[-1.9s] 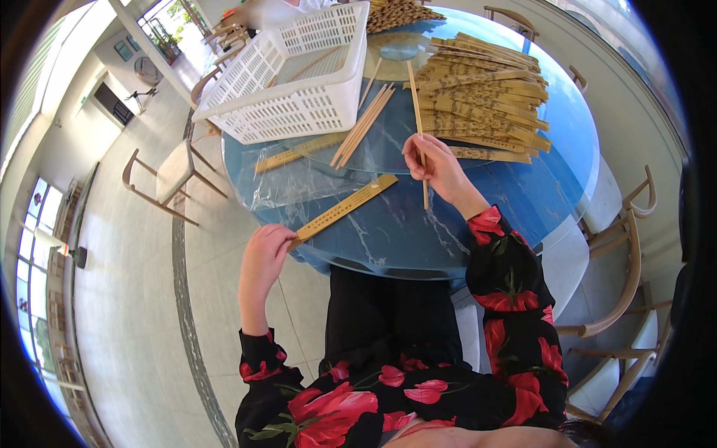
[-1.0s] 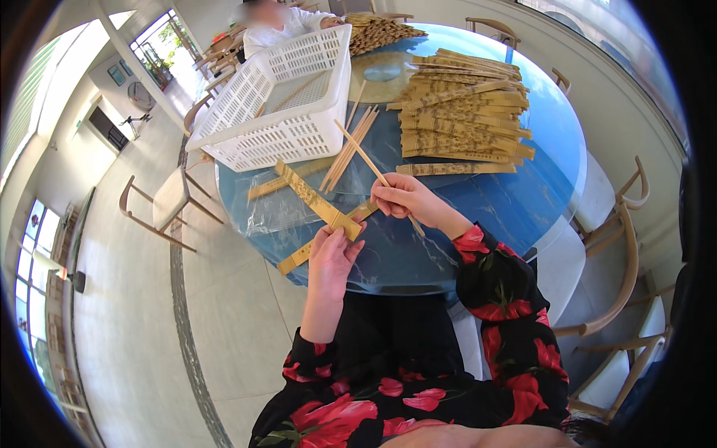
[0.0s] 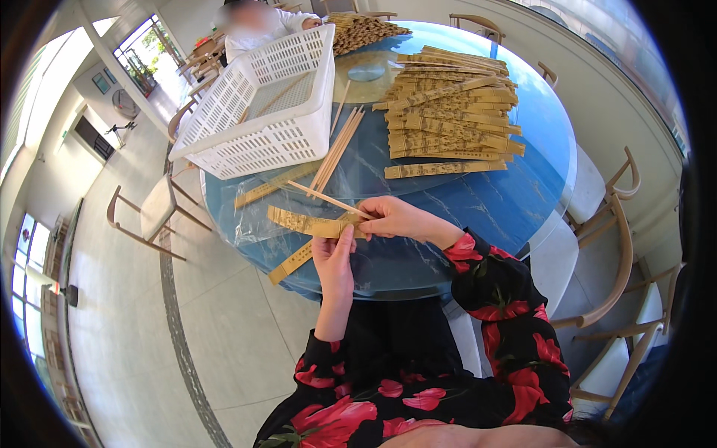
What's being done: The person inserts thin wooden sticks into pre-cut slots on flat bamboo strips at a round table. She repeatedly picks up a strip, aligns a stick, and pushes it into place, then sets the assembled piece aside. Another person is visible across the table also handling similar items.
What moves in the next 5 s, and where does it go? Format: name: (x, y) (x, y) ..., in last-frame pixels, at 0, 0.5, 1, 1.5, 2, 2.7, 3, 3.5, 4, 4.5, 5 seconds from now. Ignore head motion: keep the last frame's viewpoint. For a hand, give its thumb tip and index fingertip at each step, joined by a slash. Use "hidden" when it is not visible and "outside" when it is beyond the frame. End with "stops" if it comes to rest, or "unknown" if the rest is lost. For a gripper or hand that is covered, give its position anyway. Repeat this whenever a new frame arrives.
printed brown paper chopstick sleeve: (313, 225) (309, 247) (309, 244) (305, 242) (293, 244) (296, 257) (296, 256) (293, 236) (288, 242) (285, 239) (292, 244)
wooden chopstick: (355, 211) (357, 217) (357, 217) (362, 206) (395, 208) (382, 221) (375, 220) (363, 224) (348, 218) (344, 228) hidden
left hand: (344, 229)/(337, 220) (361, 239)/(359, 226) (359, 243)/(351, 226) (348, 240)/(342, 226) (332, 238)/(323, 224) (335, 239)/(316, 216) (336, 241)/(320, 216) (333, 238)/(330, 221) (307, 242)/(302, 225) (317, 240)/(317, 220) (332, 243)/(332, 224)
right hand: (359, 228)/(358, 229) (359, 234)/(356, 234) (360, 235)/(353, 235) (365, 211)/(355, 218) (401, 208)/(396, 215) (386, 222)/(383, 225) (378, 223)/(377, 219) (358, 231)/(358, 219) (388, 200)/(384, 199) (363, 225)/(347, 220) (359, 230)/(344, 221)

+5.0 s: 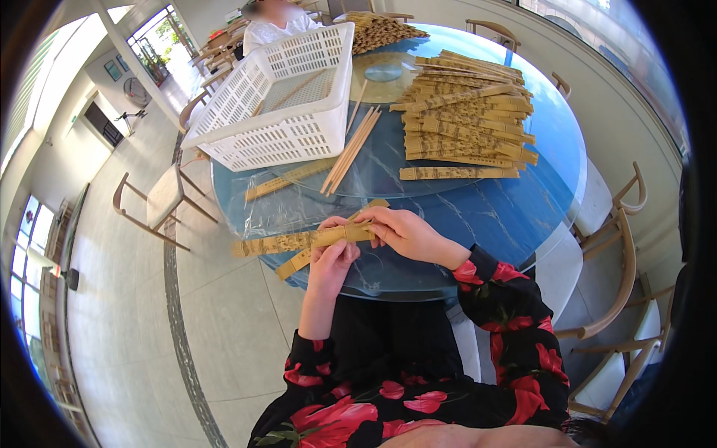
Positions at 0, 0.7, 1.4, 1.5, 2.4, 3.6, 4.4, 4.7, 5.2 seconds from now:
printed brown paper chopstick sleeve: (303, 240) (294, 250) (299, 247) (294, 249) (297, 249) (296, 251) (285, 236) (292, 228) (301, 224)
wooden chopstick: hidden (365, 153) (383, 151) (397, 151) (414, 174) (383, 188) (358, 231) hidden hidden
left hand: (343, 240)/(344, 221) (317, 235)/(317, 219) (319, 233)/(320, 217) (313, 236)/(314, 220) (321, 236)/(321, 218) (324, 237)/(323, 220) (332, 239)/(328, 221) (341, 241)/(341, 221) (341, 242)/(345, 219)
right hand: (371, 229)/(356, 219) (356, 203)/(341, 187) (386, 172)/(381, 162) (395, 153)/(394, 145) (481, 128)/(474, 132) (441, 140)/(435, 150) (371, 228)/(390, 240) (362, 241)/(372, 251) (365, 244)/(357, 240)

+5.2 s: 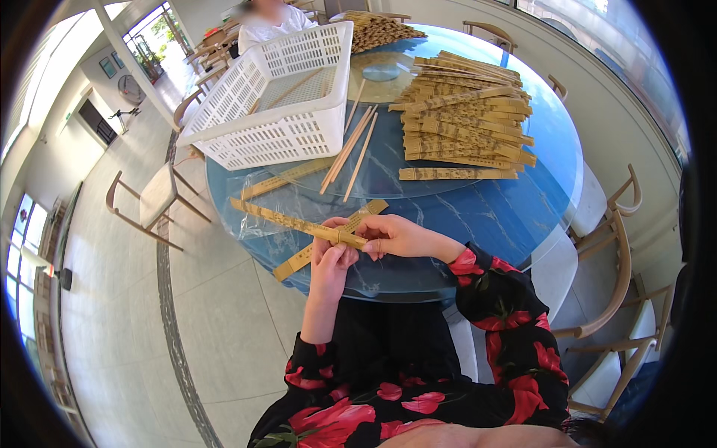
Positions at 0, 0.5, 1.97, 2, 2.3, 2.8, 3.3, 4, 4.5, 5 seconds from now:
printed brown paper chopstick sleeve: (298, 224) (311, 250) (308, 252) (308, 252) (316, 242) (485, 126) (478, 127) hidden hidden hidden
left hand: (339, 243)/(343, 219) (296, 233)/(310, 222) (277, 239)/(291, 232) (277, 239)/(290, 231) (289, 237)/(304, 221) (297, 233)/(311, 220) (308, 233)/(319, 220) (338, 235)/(332, 226) stops
right hand: (363, 244)/(355, 241) (373, 222)/(356, 222) (358, 223)/(348, 222) (358, 215)/(347, 216) (359, 200)/(350, 208) (527, 130)/(520, 128) (460, 133)/(463, 118) (401, 182)/(392, 178) (382, 207)/(374, 202) (371, 221)/(365, 214)

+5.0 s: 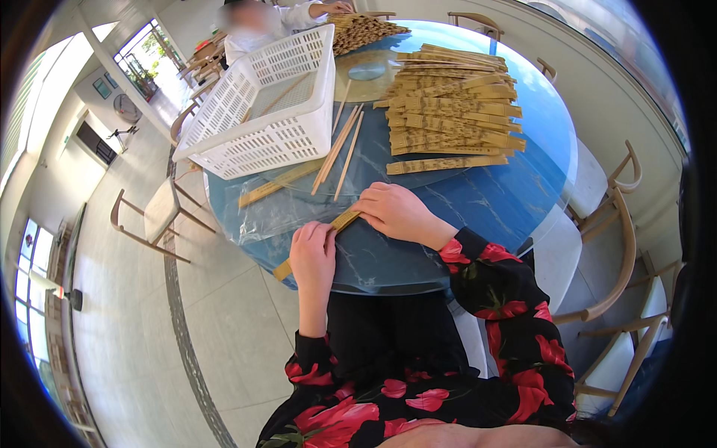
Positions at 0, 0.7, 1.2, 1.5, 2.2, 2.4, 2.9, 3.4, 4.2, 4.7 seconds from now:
printed brown paper chopstick sleeve: (335, 226) (326, 229) (298, 234) (296, 238) (298, 236) (304, 235) (311, 245) (318, 248) (320, 243) (315, 243)
wooden chopstick: (350, 156) (350, 156) (350, 156) (357, 158) (408, 214) (409, 215) (420, 215) stops
left hand: (331, 232)/(327, 228) (324, 233)/(321, 226) (278, 236)/(283, 230) (279, 238)/(282, 229) (277, 237)/(281, 229) (292, 231)/(297, 221) (346, 233)/(342, 221) (354, 234)/(349, 222) (362, 241)/(352, 225) (356, 239)/(347, 225)
right hand: (365, 218)/(360, 212) (354, 212)/(340, 201) (365, 198)/(344, 185) (362, 200)/(351, 195) (349, 221)/(355, 219) (352, 224)/(353, 221) (364, 223)/(365, 222) (367, 226)/(371, 227) (367, 234)/(374, 230) (364, 229)/(371, 224)

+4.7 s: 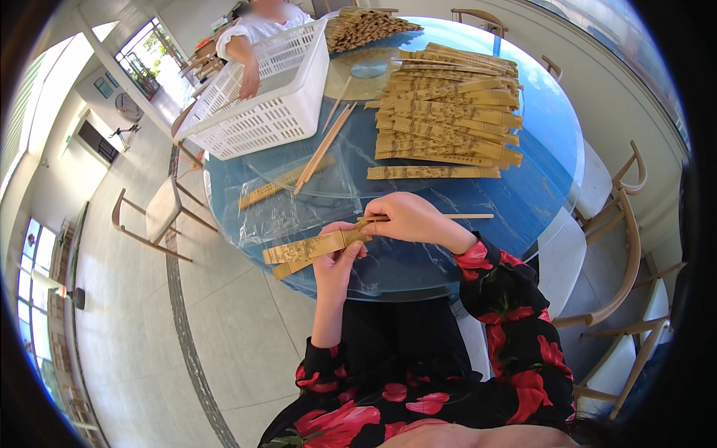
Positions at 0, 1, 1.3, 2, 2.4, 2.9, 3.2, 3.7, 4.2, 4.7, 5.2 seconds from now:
printed brown paper chopstick sleeve: (315, 245) (316, 246) (308, 227) (315, 237) (313, 228) (307, 218) (322, 202) (341, 197) (347, 189) (350, 183) (334, 192)
wooden chopstick: (427, 217) (430, 216) (430, 214) (428, 226) (428, 220) (423, 234) (422, 235) (425, 234) (424, 236) (424, 231) (418, 230)
left hand: (357, 241)/(348, 227) (356, 241)/(347, 224) (348, 237)/(345, 226) (358, 240)/(358, 234) (351, 238)/(344, 231) (352, 237)/(339, 239) (353, 237)/(340, 237) (348, 238)/(340, 238) (356, 238)/(347, 237) (352, 231)/(351, 228) (345, 235)/(343, 232)
right hand: (365, 231)/(373, 225) (372, 228)/(364, 231) (374, 225)/(366, 223) (368, 230)/(356, 226) (367, 225)/(361, 222) (361, 233)/(357, 228) (362, 236)/(361, 230) (363, 235)/(361, 229) (367, 232)/(363, 222) (366, 225)/(366, 222) (363, 229)/(352, 209)

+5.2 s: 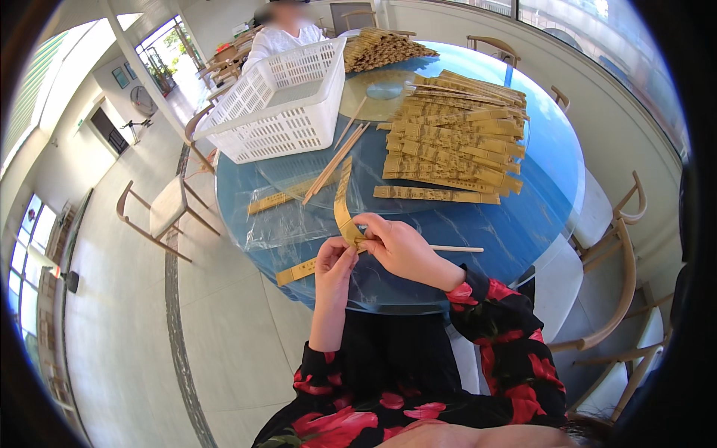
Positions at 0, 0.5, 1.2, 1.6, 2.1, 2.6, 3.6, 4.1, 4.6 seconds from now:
printed brown paper chopstick sleeve: (341, 206) (306, 227) (304, 209) (339, 237) (279, 279) (302, 270) (280, 226) (288, 225) (284, 231)
wooden chopstick: (419, 248) (414, 242) (406, 249) (394, 296) (351, 330) (363, 328) hidden hidden hidden
wooden chopstick: hidden hidden hidden hidden hidden hidden (342, 164) (350, 195) (376, 227)
left hand: (347, 248)/(346, 245) (353, 252)/(346, 253) (344, 245)/(337, 244) (375, 295)/(376, 288) (283, 280)/(302, 280) (309, 283)/(331, 279) (290, 229)/(307, 225) (296, 229)/(314, 228) (293, 230)/(313, 227)
right hand: (366, 244)/(357, 224) (367, 244)/(353, 218) (403, 253)/(409, 245) (388, 299)/(385, 298) (368, 338)/(358, 345) (374, 340)/(373, 348) (330, 203)/(318, 191) (355, 203)/(349, 200) (443, 239)/(443, 236)

